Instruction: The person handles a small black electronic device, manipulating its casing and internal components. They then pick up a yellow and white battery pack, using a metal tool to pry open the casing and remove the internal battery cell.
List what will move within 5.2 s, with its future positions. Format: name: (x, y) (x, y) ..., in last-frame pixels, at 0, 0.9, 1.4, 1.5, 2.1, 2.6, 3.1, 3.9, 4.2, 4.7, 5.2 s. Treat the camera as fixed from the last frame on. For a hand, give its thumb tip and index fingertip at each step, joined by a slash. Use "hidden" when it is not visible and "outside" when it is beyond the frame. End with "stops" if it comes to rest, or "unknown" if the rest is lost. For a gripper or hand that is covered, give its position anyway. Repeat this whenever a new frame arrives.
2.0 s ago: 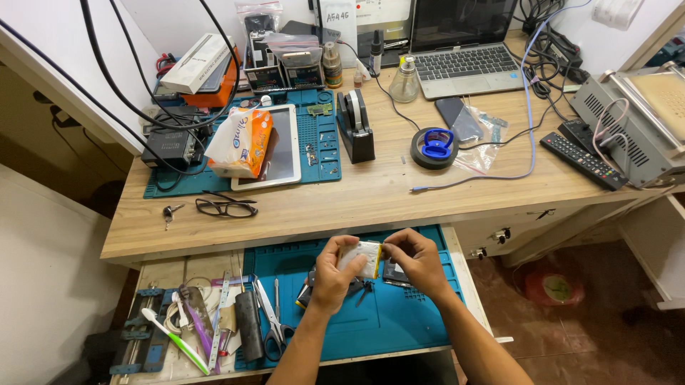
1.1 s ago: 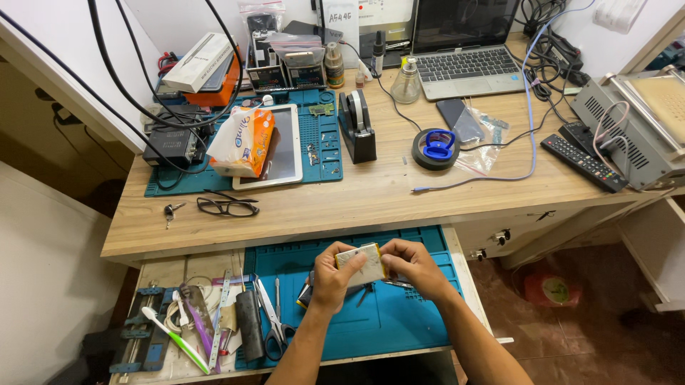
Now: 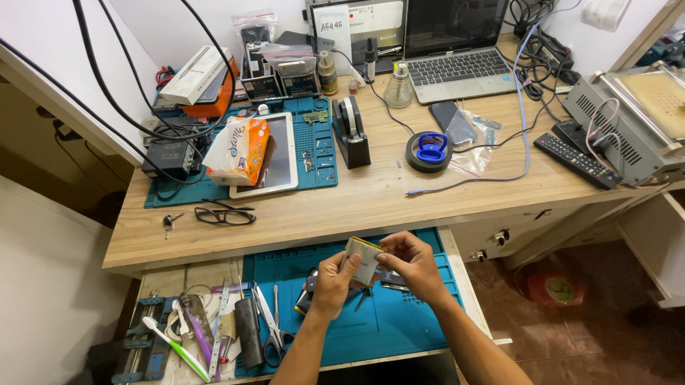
white battery pack with yellow edge: (362, 261) (344, 262) (200, 316) (198, 323) (202, 332) (288, 291) (357, 258) (361, 250) stops
slim metal pry tool: (275, 304) (275, 304) (275, 304) (275, 304) (277, 307) (351, 257) (420, 238) (424, 229) stops
left hand: (359, 258)/(369, 254) (330, 264)/(343, 245) (217, 327)/(191, 298) (213, 335)/(188, 308) (217, 342)/(196, 317) (310, 296)/(283, 273) (362, 249)/(352, 245) (365, 241)/(357, 241) (368, 238)/(361, 237) stops
right hand: (379, 257)/(381, 246) (377, 246)/(375, 242) (279, 298)/(276, 300) (271, 292)/(266, 296) (268, 287)/(271, 292) (364, 246)/(359, 242) (393, 241)/(389, 231) (396, 228)/(391, 230) (395, 225)/(391, 228) stops

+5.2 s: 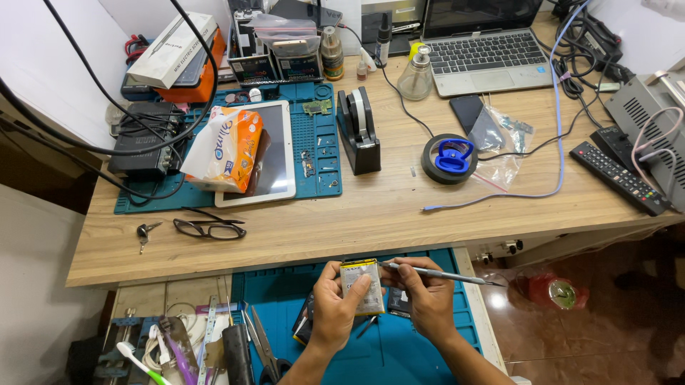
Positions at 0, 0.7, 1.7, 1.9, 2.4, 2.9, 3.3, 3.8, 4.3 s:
slim metal pry tool: (440, 274) (439, 273) (434, 275) (433, 272) (460, 257) (383, 223) (394, 215) stops
left hand: (368, 277)/(358, 273) (370, 278)/(359, 275) (368, 279)/(355, 280) (369, 281)/(355, 280) (365, 278)/(354, 274) (362, 271)/(353, 260) (361, 269)/(351, 248) (362, 275)/(355, 248) (366, 281)/(359, 252)
right hand: (401, 267)/(394, 262) (401, 267)/(393, 262) (400, 268)/(392, 263) (401, 268)/(394, 264) (424, 248)/(413, 251) (392, 244)/(409, 241) (375, 263)/(373, 258) (379, 261)/(378, 267) (384, 274)/(385, 268)

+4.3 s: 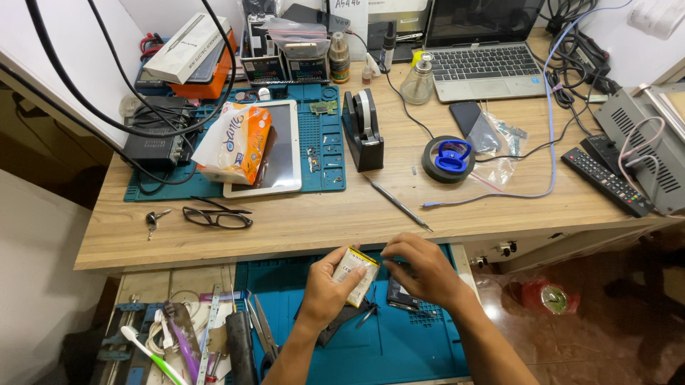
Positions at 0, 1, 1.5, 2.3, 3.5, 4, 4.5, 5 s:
left hand: (367, 269)/(361, 243) (363, 277)/(359, 252) (355, 273)/(349, 246) (353, 267)/(347, 240) (365, 279)/(361, 251) (365, 274)/(357, 246) (368, 275)/(361, 249) (374, 276)/(366, 251)
right hand: (385, 263)/(385, 257) (377, 269)/(381, 274) (381, 259)/(386, 266) (378, 276)/(372, 265) (377, 270)/(381, 272) (371, 269)/(375, 267) (369, 275)/(377, 265) (376, 264)/(381, 265)

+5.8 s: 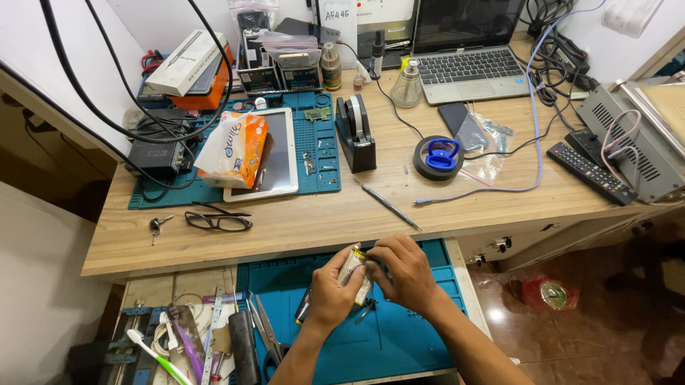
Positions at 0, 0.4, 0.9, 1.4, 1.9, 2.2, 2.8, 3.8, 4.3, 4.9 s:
left hand: (365, 268)/(358, 245) (367, 268)/(362, 245) (369, 269)/(363, 245) (368, 271)/(363, 246) (372, 272)/(367, 246) (370, 271)/(363, 246) (374, 273)/(371, 248) (374, 274)/(369, 248) (377, 273)/(372, 249) (374, 274)/(375, 255)
right hand: (366, 262)/(370, 255) (368, 256)/(371, 259) (367, 257)/(368, 257) (366, 259)/(368, 253) (370, 254)/(375, 256) (367, 258)/(369, 255) (376, 253)/(378, 259) (374, 254)/(377, 259) (380, 254)/(379, 260) (379, 251)/(379, 262)

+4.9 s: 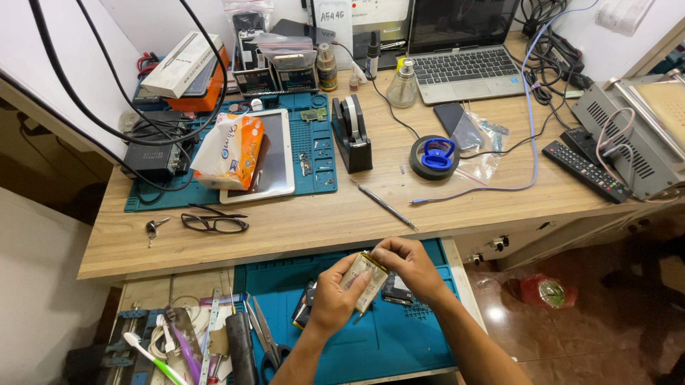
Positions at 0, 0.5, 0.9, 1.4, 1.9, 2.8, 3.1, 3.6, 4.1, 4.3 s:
left hand: (371, 274)/(372, 255) (368, 273)/(367, 255) (367, 274)/(367, 256) (358, 266)/(357, 254) (356, 266)/(354, 259) (352, 268)/(355, 270) (353, 269)/(356, 272) (357, 269)/(358, 268) (352, 271)/(354, 272) (352, 272)/(353, 274)
right hand: (376, 251)/(376, 262) (374, 256)/(375, 267) (376, 256)/(380, 266) (366, 263)/(365, 265) (366, 263)/(369, 269) (362, 275)/(361, 277) stops

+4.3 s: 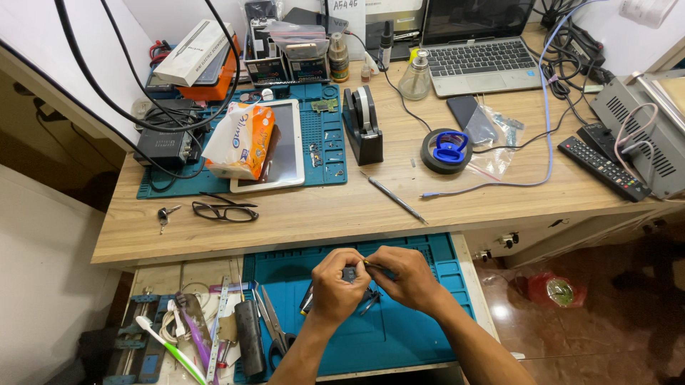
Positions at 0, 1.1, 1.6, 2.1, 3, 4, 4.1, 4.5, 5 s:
white battery pack with yellow edge: (375, 274) (377, 275) (380, 266) (378, 260) (377, 277) (378, 273) (379, 276) (369, 268) (366, 267)
left hand: (360, 263)/(361, 265) (365, 259)/(368, 256) (363, 258)/(365, 248) (367, 260)/(367, 247) (374, 265)/(377, 256) (375, 266)/(376, 251) (366, 258)/(384, 256) (373, 269)/(369, 250) (376, 269)/(358, 255)
right hand: (368, 268)/(367, 268) (370, 265)/(367, 265) (379, 251)/(378, 254) (380, 246)/(379, 246) (376, 252)/(380, 256) (382, 254)/(381, 251) (391, 253)/(387, 250) (389, 245)/(384, 244) (387, 245)/(380, 244)

